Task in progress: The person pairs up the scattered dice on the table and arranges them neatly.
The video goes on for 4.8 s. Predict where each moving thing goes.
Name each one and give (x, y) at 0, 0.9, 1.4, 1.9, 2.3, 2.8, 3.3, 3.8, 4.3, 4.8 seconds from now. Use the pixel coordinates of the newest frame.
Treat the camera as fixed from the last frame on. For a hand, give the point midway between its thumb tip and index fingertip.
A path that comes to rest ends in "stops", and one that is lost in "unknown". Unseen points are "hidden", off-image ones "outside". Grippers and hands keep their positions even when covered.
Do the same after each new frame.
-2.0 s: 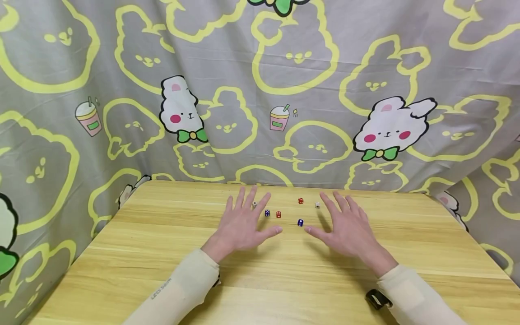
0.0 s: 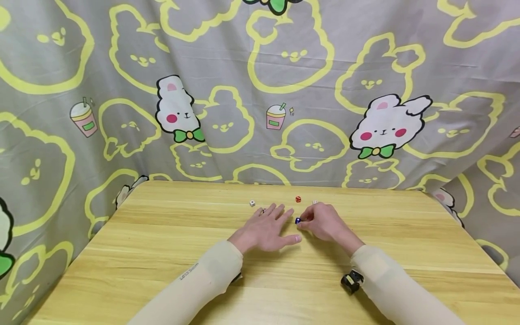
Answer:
blue die: (298, 220) (296, 225) (295, 230) (293, 237) (290, 244) (286, 251) (283, 260) stops
right hand: (300, 225) (298, 230) (296, 234) (295, 243) (293, 249) (289, 258) (285, 268) stops

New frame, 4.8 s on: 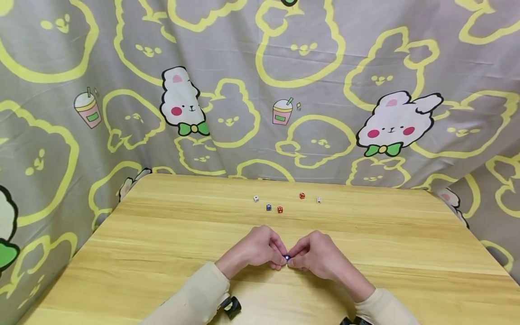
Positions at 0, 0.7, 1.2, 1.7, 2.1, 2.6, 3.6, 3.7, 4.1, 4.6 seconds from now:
right hand: (289, 265) (289, 266) (296, 251) (295, 226) (287, 216) (279, 207) (272, 202) (272, 201) (271, 203) (269, 207)

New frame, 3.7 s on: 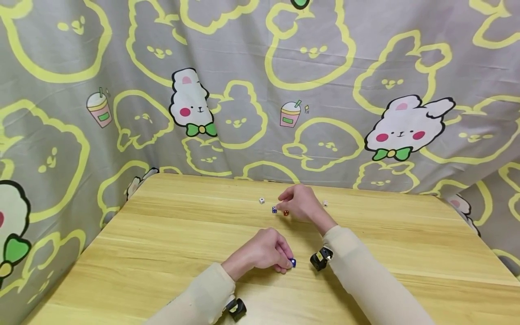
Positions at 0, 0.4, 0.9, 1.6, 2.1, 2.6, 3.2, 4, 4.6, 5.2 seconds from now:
blue die: (275, 209) (275, 209) (275, 210) (275, 208) (274, 209) (275, 206) (282, 203) (293, 212) (298, 225) (300, 244)
right hand: (279, 204) (277, 205) (275, 209) (275, 211) (275, 211) (275, 208) (282, 206) (294, 214) (300, 229) (302, 250)

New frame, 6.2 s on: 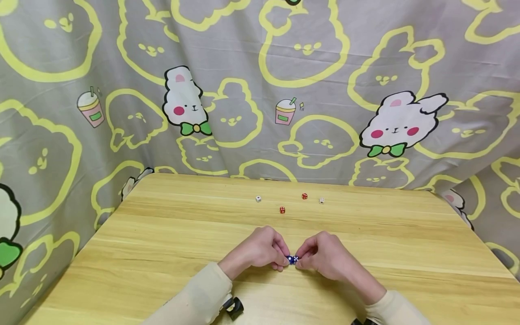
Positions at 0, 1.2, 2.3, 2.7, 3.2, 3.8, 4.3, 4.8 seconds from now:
left hand: (289, 265) (289, 265) (289, 264) (288, 262) (283, 247) (267, 213) (260, 199) (258, 196)

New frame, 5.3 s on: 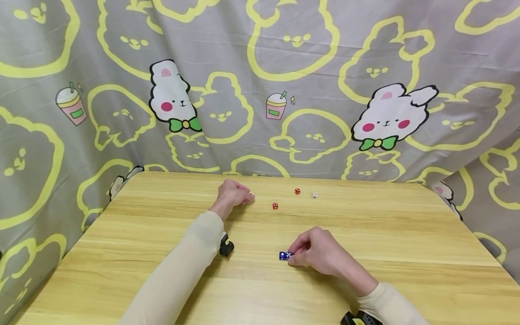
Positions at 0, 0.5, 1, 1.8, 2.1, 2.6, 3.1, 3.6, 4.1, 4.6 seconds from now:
white die: (251, 193) (251, 193) (251, 193) (262, 202) (267, 207) (273, 221) (277, 233) (279, 237) stops
left hand: (252, 197) (252, 198) (252, 198) (264, 206) (269, 212) (275, 225) (278, 238) (280, 242) stops

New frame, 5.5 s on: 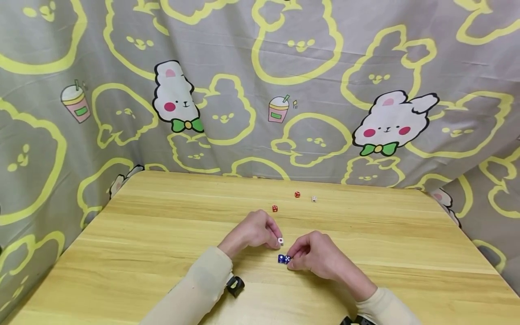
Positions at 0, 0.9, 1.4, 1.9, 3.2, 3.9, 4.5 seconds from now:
right hand: (289, 267) (290, 258) (302, 238) (314, 221) (315, 200) stops

